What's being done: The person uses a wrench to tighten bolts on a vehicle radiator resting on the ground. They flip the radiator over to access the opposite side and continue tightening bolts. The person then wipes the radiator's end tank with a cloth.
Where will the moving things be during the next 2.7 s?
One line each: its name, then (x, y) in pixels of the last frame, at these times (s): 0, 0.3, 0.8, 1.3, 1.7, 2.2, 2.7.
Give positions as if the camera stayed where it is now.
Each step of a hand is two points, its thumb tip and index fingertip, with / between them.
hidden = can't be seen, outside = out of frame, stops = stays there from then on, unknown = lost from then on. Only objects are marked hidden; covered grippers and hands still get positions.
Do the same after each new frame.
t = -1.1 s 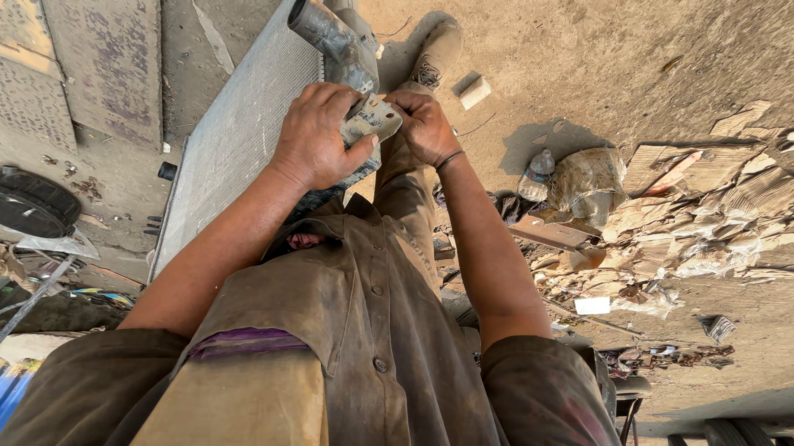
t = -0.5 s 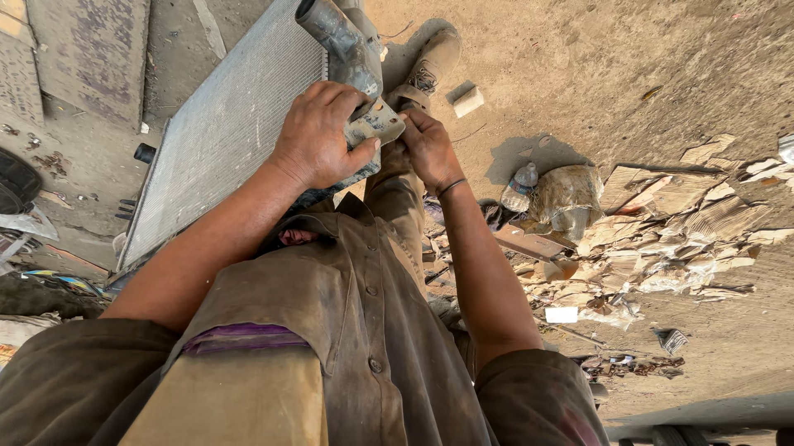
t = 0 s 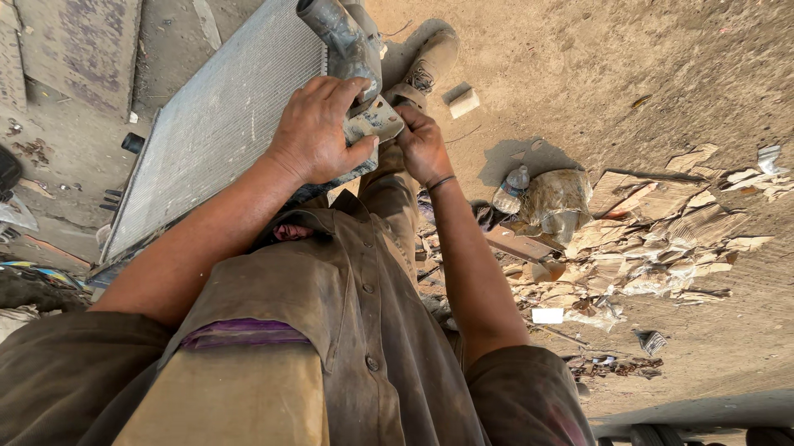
right hand: (381, 107)/(369, 104) (393, 113)/(377, 110) (392, 111)/(377, 108) (382, 97)/(367, 89) (397, 111)/(380, 105) (388, 104)/(376, 99) (400, 131)/(387, 129)

